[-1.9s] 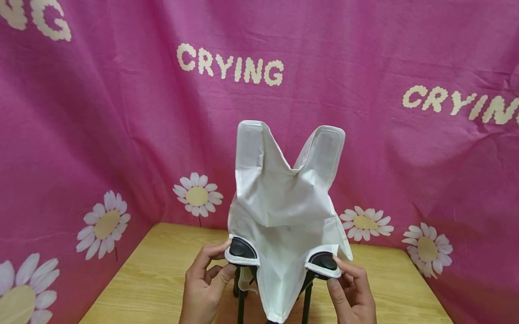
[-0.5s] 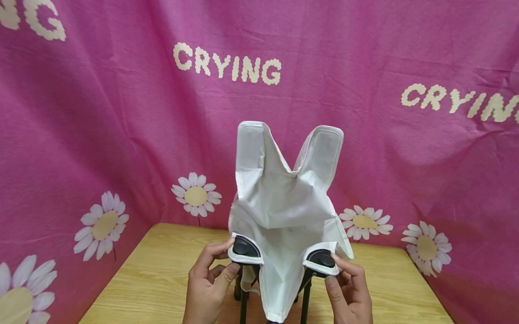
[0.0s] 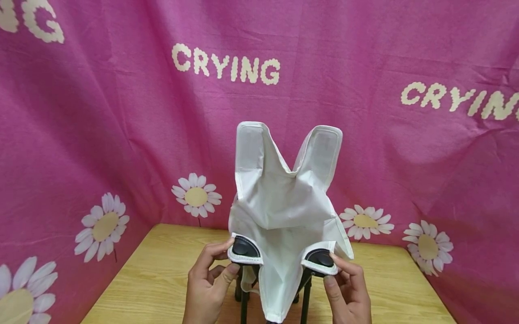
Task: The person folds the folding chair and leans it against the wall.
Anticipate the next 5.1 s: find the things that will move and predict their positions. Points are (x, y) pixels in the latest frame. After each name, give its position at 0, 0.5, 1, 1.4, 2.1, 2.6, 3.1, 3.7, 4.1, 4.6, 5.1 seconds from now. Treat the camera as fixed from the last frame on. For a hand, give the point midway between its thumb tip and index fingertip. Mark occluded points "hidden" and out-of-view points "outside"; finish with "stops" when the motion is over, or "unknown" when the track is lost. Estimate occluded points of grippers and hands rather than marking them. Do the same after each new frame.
left hand: (239, 247) (240, 246) (241, 247) (243, 246) (246, 243) (246, 242) (246, 242) (247, 239) stops
right hand: (331, 260) (331, 259) (331, 258) (330, 257) (328, 256) (327, 254) (326, 254) (323, 251) stops

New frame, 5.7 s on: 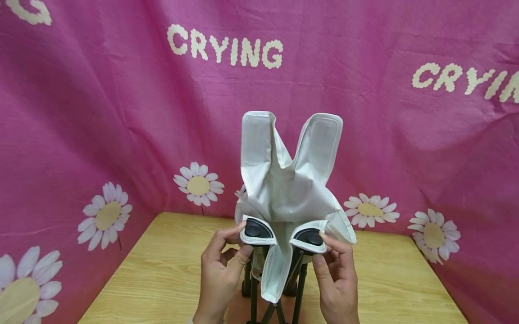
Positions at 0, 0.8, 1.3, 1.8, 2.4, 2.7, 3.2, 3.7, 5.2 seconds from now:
left hand: (251, 231) (251, 231) (252, 231) (255, 232) (257, 231) (259, 230) (260, 229) (262, 229) (251, 248)

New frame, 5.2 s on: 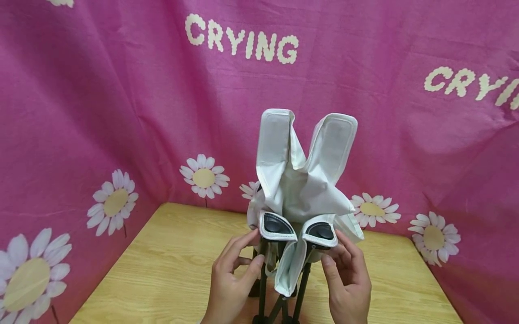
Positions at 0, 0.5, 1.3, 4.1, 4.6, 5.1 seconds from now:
left hand: (264, 240) (263, 257) (260, 276) (265, 314) stops
right hand: (332, 242) (319, 257) (309, 282) unknown

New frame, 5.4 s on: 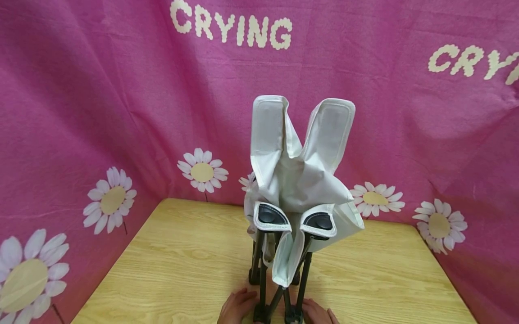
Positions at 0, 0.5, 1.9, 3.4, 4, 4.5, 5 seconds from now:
white folding chair with black legs: (294, 208) (294, 205) (295, 198) (296, 187) (294, 184) stops
left hand: (267, 303) (266, 300) (268, 294) (269, 280) (270, 276) (271, 272) (270, 270)
right hand: (294, 308) (293, 304) (294, 295) (295, 282) (296, 278) (297, 274) (297, 273)

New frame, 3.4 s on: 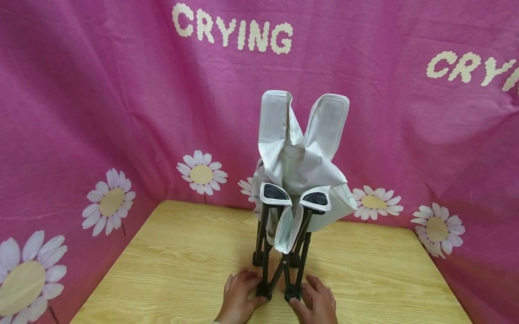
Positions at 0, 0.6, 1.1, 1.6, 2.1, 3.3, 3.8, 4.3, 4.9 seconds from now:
white folding chair with black legs: (295, 190) (293, 187) (293, 183) (294, 183) (294, 182) (293, 176) (292, 174) (293, 171) (293, 169)
left hand: (268, 283) (269, 279) (269, 275) (269, 273) (269, 273) (270, 262) (270, 259) (271, 256) (271, 251)
right hand: (294, 285) (295, 281) (295, 277) (295, 276) (296, 276) (296, 266) (296, 263) (296, 259) (296, 256)

